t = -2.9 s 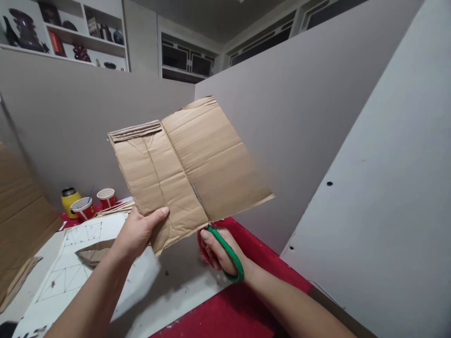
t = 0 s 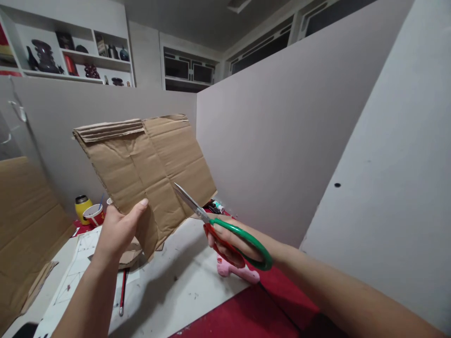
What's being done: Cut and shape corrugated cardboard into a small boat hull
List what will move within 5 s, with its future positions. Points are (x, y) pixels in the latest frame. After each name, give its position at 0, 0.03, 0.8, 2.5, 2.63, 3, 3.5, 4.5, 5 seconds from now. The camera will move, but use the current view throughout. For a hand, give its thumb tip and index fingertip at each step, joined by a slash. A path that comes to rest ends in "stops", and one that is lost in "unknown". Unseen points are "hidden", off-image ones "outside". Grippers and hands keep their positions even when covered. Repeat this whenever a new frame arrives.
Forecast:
creased cardboard panel with ribbed end: (133, 183) (132, 182) (151, 192) (168, 218) (170, 221) (173, 225) (179, 227) (193, 237) (195, 245)
plain cardboard panel: (180, 161) (181, 161) (205, 166) (222, 183) (222, 185) (219, 183) (223, 185) (225, 189) (230, 198)
green and red scissors: (217, 228) (217, 227) (217, 224) (230, 235) (228, 234) (230, 232) (232, 231) (234, 229) (235, 229)
left hand: (152, 206)/(144, 204) (152, 206)/(144, 203) (167, 207)/(158, 193) (167, 205)/(160, 193) (169, 207)/(160, 193) (170, 209)/(164, 195) (174, 211)/(167, 196) (184, 218)/(179, 203) (183, 215)/(180, 206)
right hand: (211, 224)/(211, 245) (211, 223)/(211, 245) (211, 218)/(214, 244) (225, 226)/(239, 258) (221, 223)/(234, 258) unknown

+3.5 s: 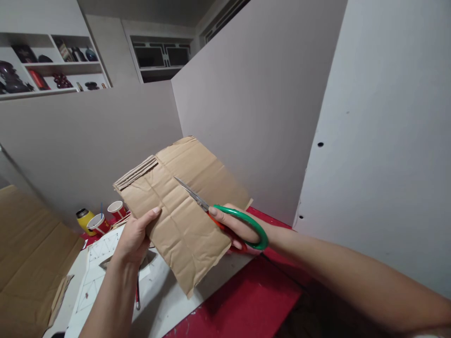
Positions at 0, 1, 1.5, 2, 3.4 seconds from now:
creased cardboard panel with ribbed end: (173, 222) (188, 228) (190, 235) (194, 234) (196, 243)
plain cardboard panel: (204, 173) (207, 176) (214, 183) (208, 180) (211, 182)
left hand: (161, 209)/(155, 195) (172, 213)/(168, 199) (171, 210)/(169, 202) (170, 210)/(167, 198) (173, 216)/(173, 200)

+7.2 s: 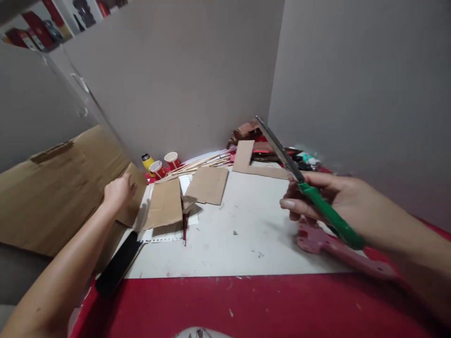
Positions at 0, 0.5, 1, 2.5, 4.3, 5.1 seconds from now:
creased cardboard panel with ribbed end: (164, 204) (165, 202) (160, 195) (248, 155) (243, 159) (276, 155)
green and red scissors: (304, 187) (357, 189) hidden (311, 184) hidden hidden
left hand: (136, 185)/(130, 180) (159, 202)/(152, 198) (153, 195)/(147, 199) (253, 168)/(258, 161) (202, 167)/(212, 147) (254, 197)/(259, 167)
right hand: (280, 206)/(286, 198) (341, 199)/(347, 201) unknown

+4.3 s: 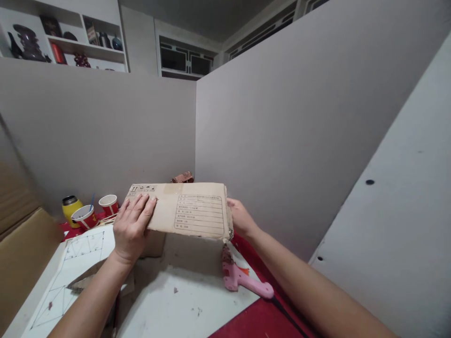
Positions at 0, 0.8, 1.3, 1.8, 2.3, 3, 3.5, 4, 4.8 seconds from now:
creased cardboard panel with ribbed end: (180, 209) (202, 207) (201, 211) (194, 206) (194, 205) (190, 217) (198, 218) (203, 220) (202, 224)
left hand: (145, 217)/(155, 197) (190, 246)/(191, 217) (201, 259)/(197, 219) (191, 256)/(197, 214) (198, 252)/(199, 215) (186, 245)/(191, 217) (191, 247)/(192, 214) (191, 256)/(200, 233) (188, 261)/(198, 236)
right hand: (218, 194)/(206, 205) (219, 222)/(221, 231) (215, 231)/(219, 243) (212, 238)/(199, 228) (204, 249)/(199, 250) (196, 257)/(185, 253) (196, 256)/(195, 256) (200, 247)/(200, 255) (201, 263)/(198, 268)

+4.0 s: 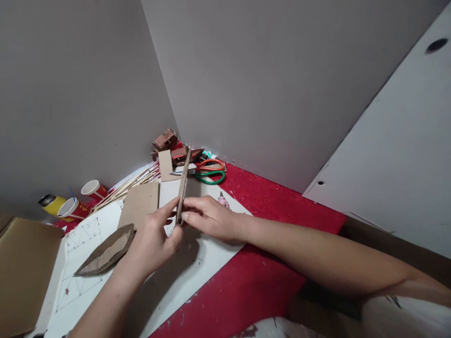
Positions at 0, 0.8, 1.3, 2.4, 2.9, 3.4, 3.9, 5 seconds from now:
creased cardboard panel with ribbed end: (183, 185) (184, 189) (183, 188) (165, 186) (159, 171) (171, 162) (156, 227) (164, 209)
pink glue gun: (223, 201) (223, 201) (223, 201) (227, 221) (238, 200) (249, 194) stops
left hand: (178, 226)/(183, 199) (175, 232)/(183, 202) (178, 229)/(184, 199) (150, 207)/(158, 193) (139, 200)/(146, 185) (137, 203)/(144, 182) (119, 204)/(130, 182) (139, 192)/(161, 187)
right hand: (183, 216)/(185, 223) (189, 229)/(187, 234) (184, 230)/(188, 231) (236, 222)/(243, 217) (246, 202)/(240, 200) (224, 169)/(219, 164) (176, 197)/(179, 204) (184, 175)/(183, 182)

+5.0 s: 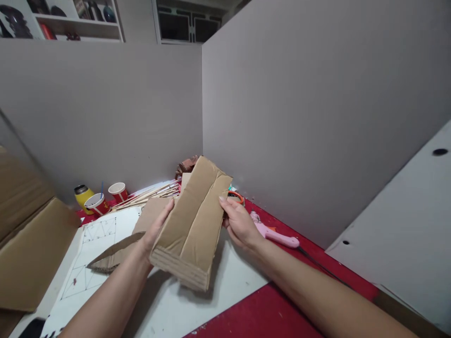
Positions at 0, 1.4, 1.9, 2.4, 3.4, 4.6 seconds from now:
creased cardboard panel with ribbed end: (192, 222) (182, 206) (187, 209) (207, 219) (219, 206) (214, 204)
left hand: (178, 200)/(193, 201) (189, 207)/(190, 204) unknown
right hand: (218, 196)/(212, 203) (202, 251)/(203, 249) (209, 247)/(207, 254) (212, 226)/(213, 232) (208, 225)/(208, 227) (213, 218)/(214, 232)

